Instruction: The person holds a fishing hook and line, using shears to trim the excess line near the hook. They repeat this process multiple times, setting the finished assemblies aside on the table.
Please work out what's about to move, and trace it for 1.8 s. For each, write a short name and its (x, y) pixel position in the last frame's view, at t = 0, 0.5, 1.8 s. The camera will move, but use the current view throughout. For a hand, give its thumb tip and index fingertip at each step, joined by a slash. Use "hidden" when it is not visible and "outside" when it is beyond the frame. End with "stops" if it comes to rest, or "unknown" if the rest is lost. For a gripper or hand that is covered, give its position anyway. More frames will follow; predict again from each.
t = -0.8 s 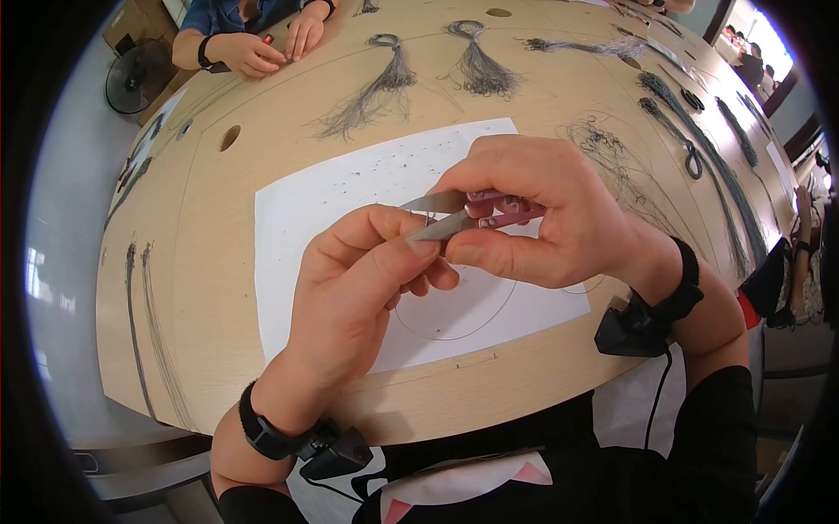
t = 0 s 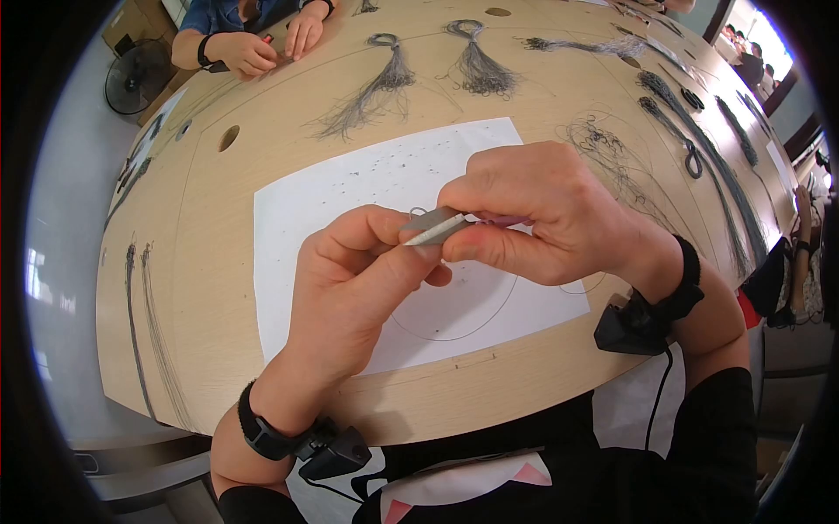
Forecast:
pink-handled thread shears: (467, 221) (470, 221) (482, 191)
right hand: (458, 254)/(455, 217) (457, 253)/(449, 213) (459, 220)/(440, 170)

